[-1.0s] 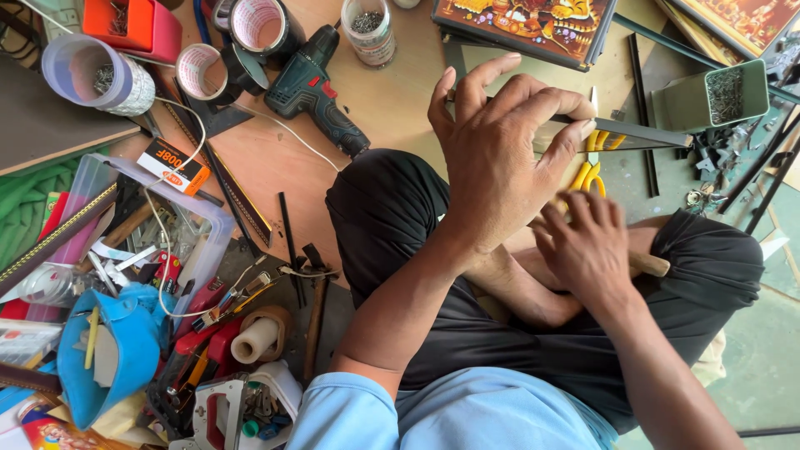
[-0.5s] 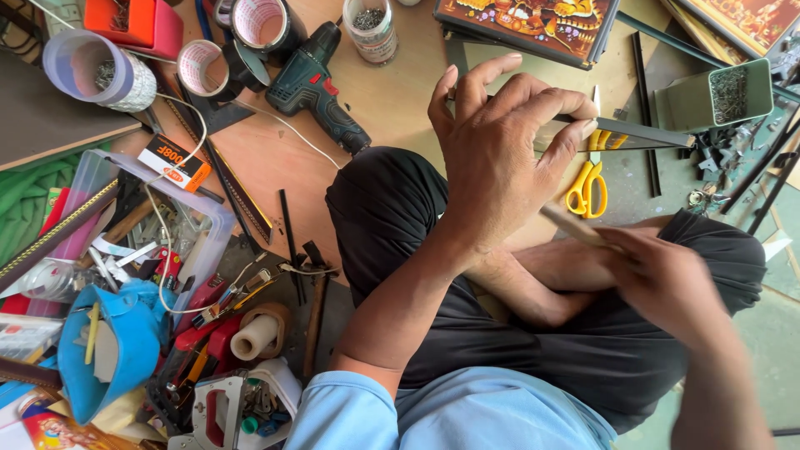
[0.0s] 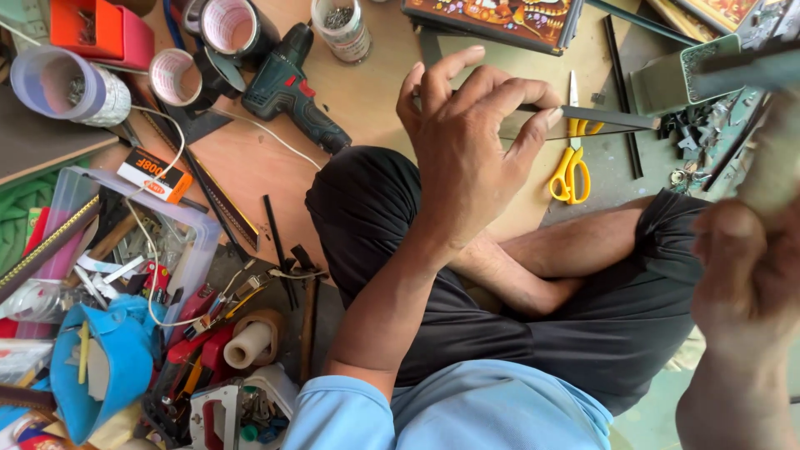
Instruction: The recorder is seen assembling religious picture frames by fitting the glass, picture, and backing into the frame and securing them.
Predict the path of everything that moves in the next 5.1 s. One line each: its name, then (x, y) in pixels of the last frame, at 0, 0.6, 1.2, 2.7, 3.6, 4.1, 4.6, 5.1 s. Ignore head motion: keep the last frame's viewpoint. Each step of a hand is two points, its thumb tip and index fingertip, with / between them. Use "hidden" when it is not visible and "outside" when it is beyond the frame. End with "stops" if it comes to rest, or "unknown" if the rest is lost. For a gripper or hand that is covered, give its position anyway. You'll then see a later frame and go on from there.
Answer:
wooden-handled hammer: (772, 156) (772, 156) (779, 137) (550, 219) stops
black-framed turquoise religious picture: (585, 121) (593, 122) (596, 127) (576, 22) hidden hidden hidden hidden
black-framed orange-brown religious picture: (725, 10) (725, 10) (725, 10) (725, 10) (725, 10) (725, 10) outside outside
left hand: (556, 114)/(546, 106) (559, 115)/(550, 110) (551, 117)/(552, 97) (438, 87)/(340, 45) (398, 72)/(336, 55) (424, 82)/(365, 56) (427, 82)/(375, 57) (420, 79)/(388, 49)
right hand: (730, 201)/(724, 174) (705, 196)/(716, 151) (721, 200)/(713, 164) (629, 61)/(622, 69) outside/(737, 7) (701, 27)/(712, 28) (715, 32)/(723, 46) outside

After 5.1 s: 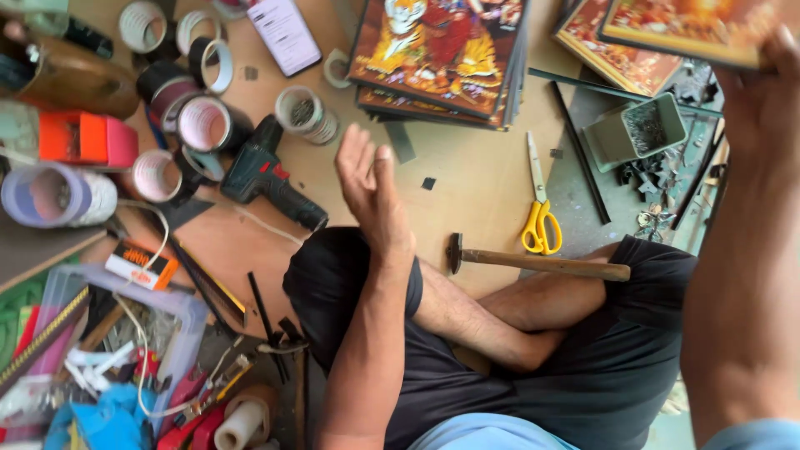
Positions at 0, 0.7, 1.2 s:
black-framed orange-brown religious picture: (694, 22) (452, 215) (480, 239)
left hand: (385, 151)/(355, 126) (386, 173)/(389, 153) (426, 205)/(426, 186)
right hand: (774, 37)/(767, 13) (550, 205)/(542, 191) (533, 208)/(540, 196)

